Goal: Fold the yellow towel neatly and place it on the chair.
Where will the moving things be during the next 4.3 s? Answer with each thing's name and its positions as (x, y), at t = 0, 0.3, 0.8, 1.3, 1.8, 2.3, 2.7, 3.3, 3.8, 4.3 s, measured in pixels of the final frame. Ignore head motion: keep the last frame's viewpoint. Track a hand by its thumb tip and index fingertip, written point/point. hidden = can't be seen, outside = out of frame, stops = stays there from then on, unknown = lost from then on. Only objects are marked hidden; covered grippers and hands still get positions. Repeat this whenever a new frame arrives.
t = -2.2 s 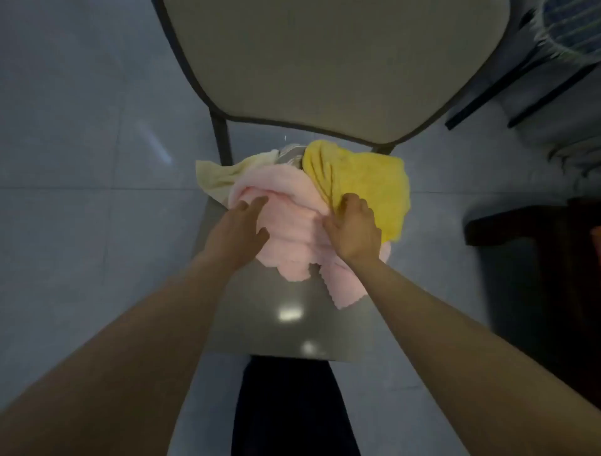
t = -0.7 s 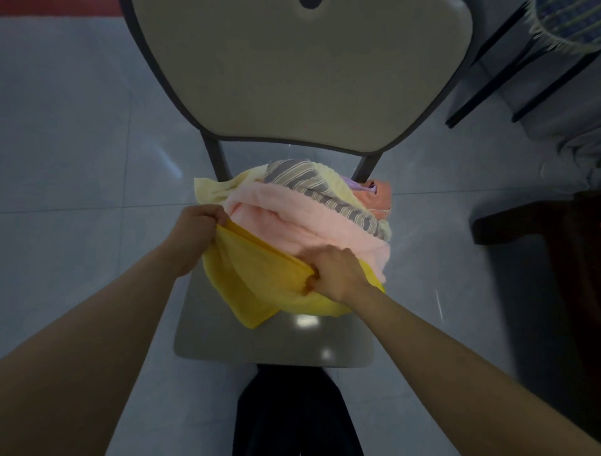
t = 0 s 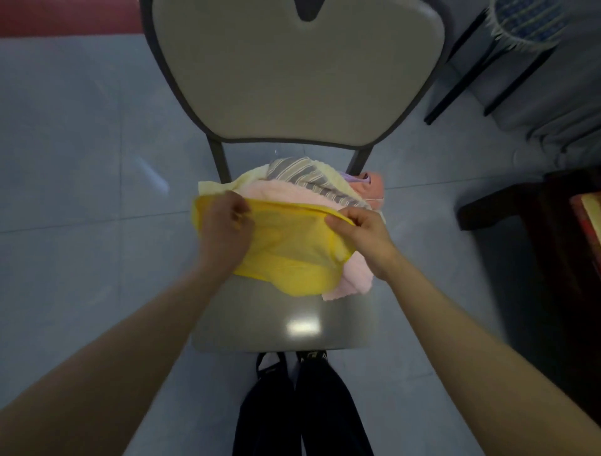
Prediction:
bright yellow towel: (286, 243) (256, 243) (268, 229) (266, 225) (295, 250) (277, 236) (284, 220) (300, 112) (321, 168) (316, 197)
left hand: (242, 219)/(245, 213) (322, 260)/(301, 250) (305, 248)/(296, 243) (306, 235)/(309, 235) (300, 240)/(295, 201) (299, 190)/(295, 189) (248, 168)/(247, 159) outside (227, 180)/(240, 168) (252, 169)/(252, 172)
right hand: (325, 219)/(331, 225) (321, 242)/(321, 249) (316, 241)/(320, 232) (312, 253)/(307, 233) (336, 233)/(345, 213) (307, 262)/(307, 243) (339, 229)/(354, 229) (414, 80)/(420, 81) (402, 206)/(412, 195) (379, 209)/(379, 196)

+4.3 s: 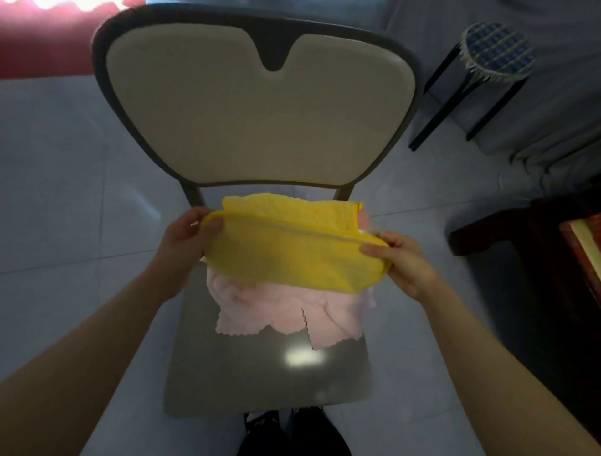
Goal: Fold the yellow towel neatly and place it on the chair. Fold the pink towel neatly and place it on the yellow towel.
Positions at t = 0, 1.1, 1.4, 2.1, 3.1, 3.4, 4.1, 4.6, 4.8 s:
bright yellow towel: (293, 244) (284, 246) (286, 246) (280, 250) (263, 363) (261, 366) (260, 364) (265, 366) (265, 366)
pink towel: (289, 310) (289, 310) (289, 310) (289, 310) (289, 310) (289, 310) (289, 310) (289, 310) (261, 288)
left hand: (221, 219)/(222, 222) (231, 211)/(223, 211) (234, 218)/(221, 221) (236, 220)/(225, 225) (209, 346)/(194, 322) (209, 348)/(210, 326) (234, 367)/(231, 325) (221, 292)/(195, 270) (237, 266)/(231, 253)
right hand: (361, 253)/(361, 239) (346, 220)/(349, 223) (342, 230)/(352, 232) (333, 240)/(346, 244) (319, 341)/(337, 324) (315, 343)/(317, 317) (288, 362)/(297, 324) (294, 297)/(297, 284) (289, 265)/(292, 232)

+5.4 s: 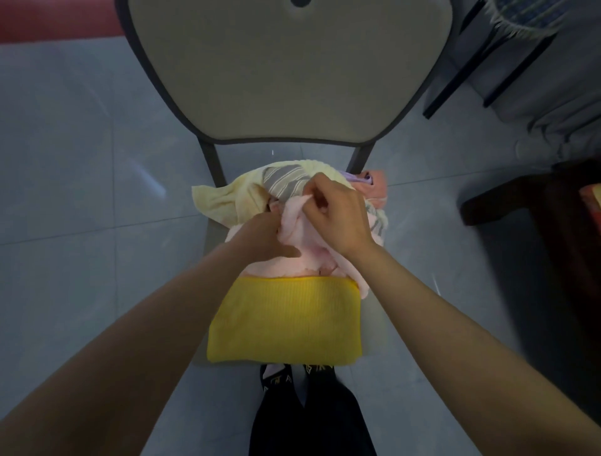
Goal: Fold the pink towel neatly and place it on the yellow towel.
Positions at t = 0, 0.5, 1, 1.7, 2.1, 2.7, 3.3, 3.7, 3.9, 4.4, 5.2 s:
pink towel: (305, 243) (329, 188) (308, 191) (316, 218) (337, 144) (289, 301) (277, 295) (278, 297) (278, 297) (275, 285) (268, 300)
left hand: (302, 251)/(291, 217) (270, 172)/(295, 160) (235, 130)/(274, 141) (244, 189)/(251, 202) (204, 168)/(236, 157) (249, 351)/(233, 352) (241, 246)/(240, 244) (260, 255)/(253, 246) (267, 256)/(260, 251) (228, 240)/(225, 235) (226, 279)/(230, 266)
right hand: (311, 197)/(310, 196) (363, 222)/(340, 268) (371, 169)/(361, 174) (356, 237)/(346, 203) (399, 178)/(387, 151) (342, 329)/(353, 304) (337, 279)/(333, 255) (312, 274)/(330, 258) (322, 276)/(334, 259) (333, 240)/(332, 243) (301, 297)/(295, 288)

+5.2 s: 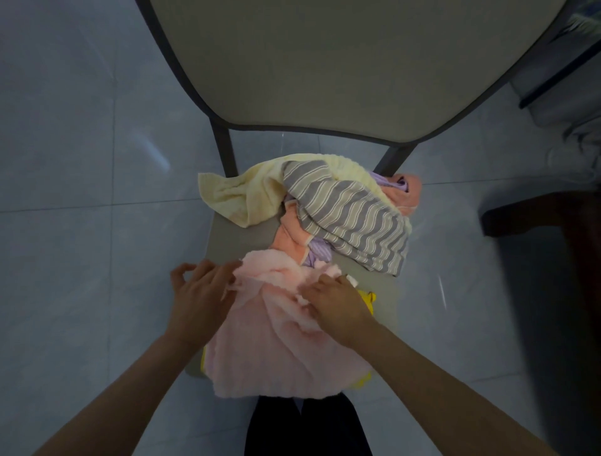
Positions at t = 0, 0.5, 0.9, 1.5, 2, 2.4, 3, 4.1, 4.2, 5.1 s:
pink towel: (282, 329) (301, 340) (305, 342) (365, 381) (393, 391) (316, 353) hidden (325, 323) (324, 326) (309, 341)
left hand: (231, 289)/(237, 273) (224, 340)/(242, 328) (226, 341)/(246, 326) (185, 247)/(175, 245) (200, 244)/(205, 229) (190, 314)/(192, 308) (85, 220)/(90, 234) (258, 269)/(234, 264) (260, 273)/(238, 262) (248, 312)/(225, 300)
right hand: (314, 315)/(307, 302) (349, 291)/(354, 289) (321, 274)/(336, 263) (410, 239)/(419, 241) (400, 252)/(403, 236) (390, 308)/(385, 299) (579, 218)/(591, 217) (364, 291)/(378, 294) (361, 297)/(372, 295) (351, 329)/(376, 325)

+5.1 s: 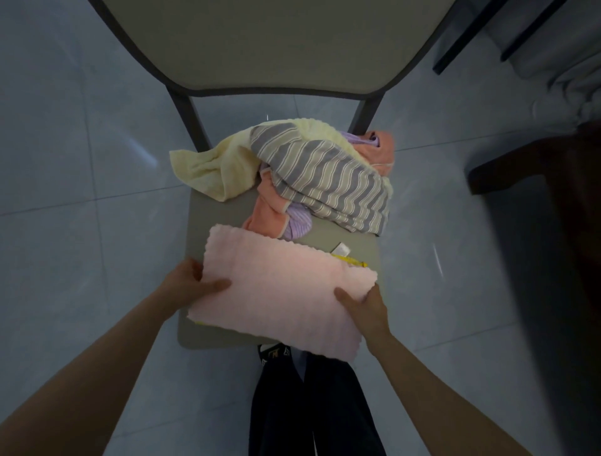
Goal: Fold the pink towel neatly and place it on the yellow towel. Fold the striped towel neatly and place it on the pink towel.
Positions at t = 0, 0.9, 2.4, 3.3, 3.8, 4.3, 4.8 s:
pink towel: (282, 291) (255, 327) stops
gray striped towel: (322, 179) (310, 173) (307, 255) (292, 264) (304, 282) (305, 267) (304, 266)
left hand: (231, 280)/(210, 273) (290, 145)/(263, 149) (231, 206)/(224, 199) (229, 220)/(235, 205) (250, 225)/(242, 215) (277, 224)/(291, 225) (274, 241)/(278, 236)
right hand: (335, 288)/(360, 283) (335, 155)/(341, 143) (272, 295)/(264, 277) (337, 259)/(352, 261) (307, 264)/(298, 248) (285, 214)/(278, 182) (282, 219)/(281, 210)

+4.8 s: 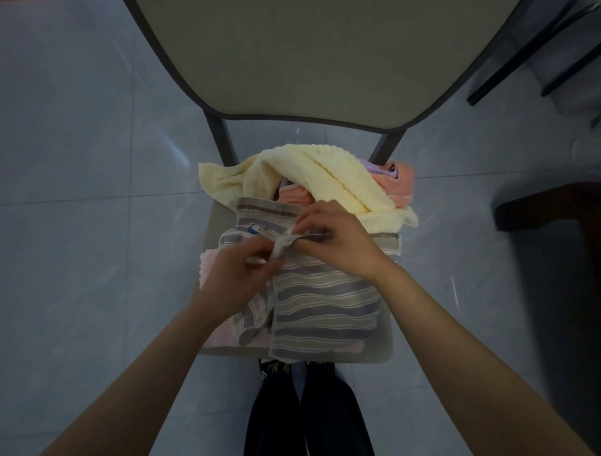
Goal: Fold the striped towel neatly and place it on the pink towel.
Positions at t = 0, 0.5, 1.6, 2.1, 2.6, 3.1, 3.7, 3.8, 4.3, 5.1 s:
gray striped towel: (310, 287) (289, 311) (261, 299) (198, 127) (278, 276) (282, 273) (285, 258) (280, 249) (288, 244) (291, 258)
left hand: (282, 262)/(286, 258) (220, 361)/(222, 359) (179, 324)/(188, 312) outside (159, 325)/(170, 324) (190, 265)/(198, 261) (220, 255)/(217, 270) (193, 240)/(195, 252) (206, 245)/(218, 258) (226, 230)/(223, 229)
right hand: (292, 242)/(292, 233) (347, 269)/(334, 255) (302, 218)/(293, 207) (429, 43)/(433, 57) (411, 297)/(402, 302) (355, 251)/(351, 251) (341, 196)/(339, 213) (366, 194)/(360, 208) (349, 221)/(341, 233) (328, 301)/(347, 308)

